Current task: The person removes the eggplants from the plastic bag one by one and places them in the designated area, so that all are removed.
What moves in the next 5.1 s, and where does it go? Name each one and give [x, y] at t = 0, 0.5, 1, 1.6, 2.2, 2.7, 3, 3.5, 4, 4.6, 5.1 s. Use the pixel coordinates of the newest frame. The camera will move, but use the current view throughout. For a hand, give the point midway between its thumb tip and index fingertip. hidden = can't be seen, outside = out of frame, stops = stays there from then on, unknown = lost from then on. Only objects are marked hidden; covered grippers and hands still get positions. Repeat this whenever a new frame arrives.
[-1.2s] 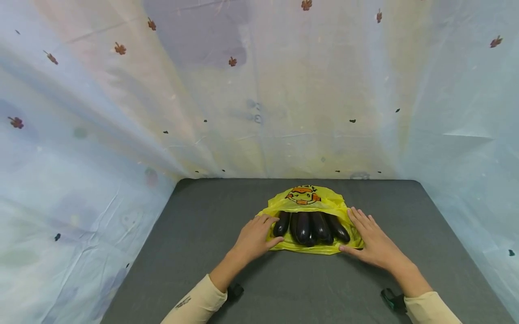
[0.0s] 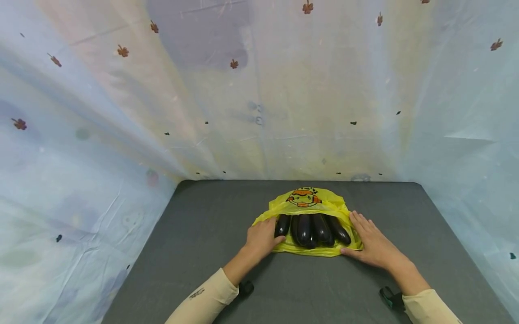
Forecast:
slim dark eggplant with green stem: [282, 225] [281, 226] [275, 227] [268, 228] [264, 228] [255, 221] [250, 215] [243, 212] [243, 213] [247, 214] [250, 213]
left hand: [278, 230] [277, 230] [267, 234] [257, 236] [249, 238] [241, 232] [236, 227] [231, 223] [232, 221] [237, 221] [240, 225]

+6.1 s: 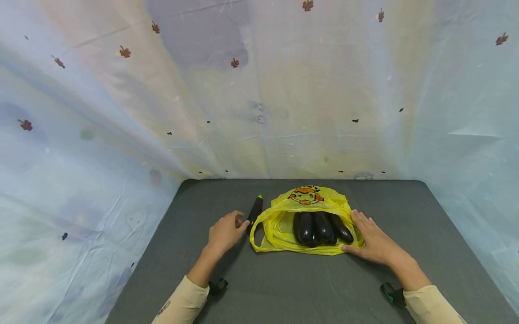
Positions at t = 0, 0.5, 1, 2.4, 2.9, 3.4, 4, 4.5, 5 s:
plump dark eggplant with green stem: [306, 227] [306, 227] [306, 227] [306, 227] [306, 227] [305, 226] [299, 227] [293, 227] [287, 228]
left hand: [243, 221] [253, 221] [268, 224] [302, 230] [304, 230] [304, 230] [296, 231] [288, 232] [281, 234]

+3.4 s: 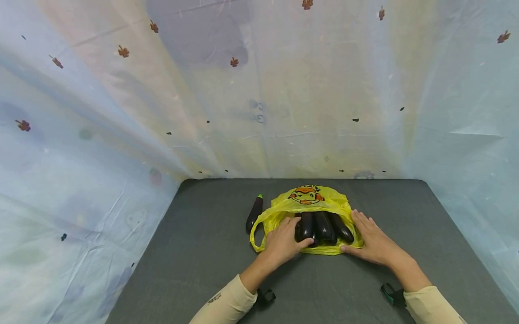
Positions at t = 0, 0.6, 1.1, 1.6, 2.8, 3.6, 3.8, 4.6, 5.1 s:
plump dark eggplant with green stem: [306, 226] [300, 227] [293, 227] [287, 228] [273, 227] [258, 218] [253, 215] [245, 210] [243, 209]
left hand: [304, 230] [296, 231] [288, 232] [282, 234] [264, 234] [249, 226] [245, 223] [238, 217] [236, 215]

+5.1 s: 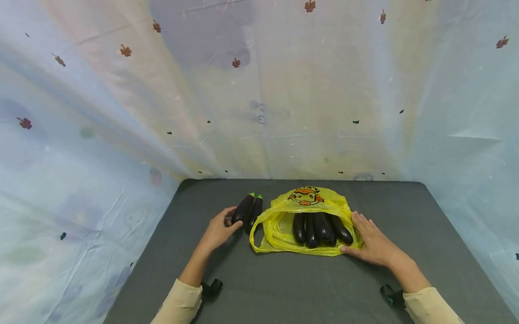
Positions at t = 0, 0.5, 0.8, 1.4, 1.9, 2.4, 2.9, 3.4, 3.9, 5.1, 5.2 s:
left hand: [236, 216] [236, 217] [236, 219] [236, 220] [234, 219] [242, 218] [261, 225] [279, 232] [290, 234] [296, 233] [296, 234]

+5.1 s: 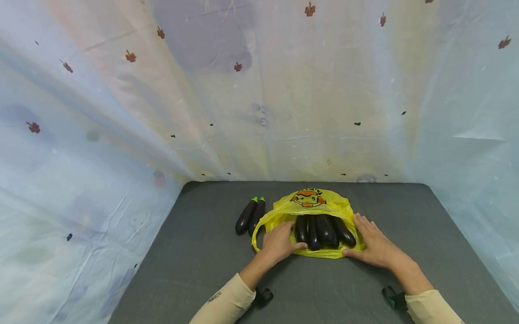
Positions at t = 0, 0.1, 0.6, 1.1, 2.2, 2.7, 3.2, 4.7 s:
long dark eggplant with pale purple stem: [302, 229] [302, 229] [300, 229] [296, 229] [287, 228] [282, 231] [276, 232] [243, 206]
left hand: [298, 235] [298, 236] [297, 237] [292, 235] [277, 237] [269, 239] [260, 240] [229, 217]

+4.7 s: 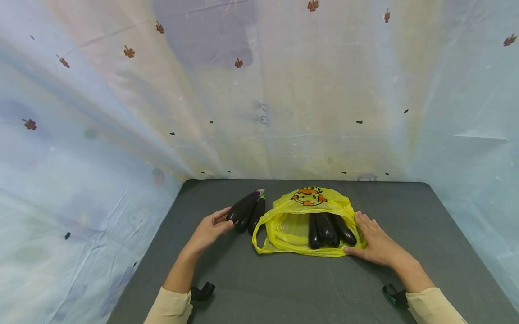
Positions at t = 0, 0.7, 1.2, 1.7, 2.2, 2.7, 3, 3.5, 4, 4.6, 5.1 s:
long dark eggplant with pale purple stem: [243, 205] [235, 206] [235, 209] stops
left hand: [229, 216] [222, 215] [222, 220] [223, 224] [224, 225] [223, 220] [231, 218] [252, 218] [276, 223] [296, 228] [312, 229]

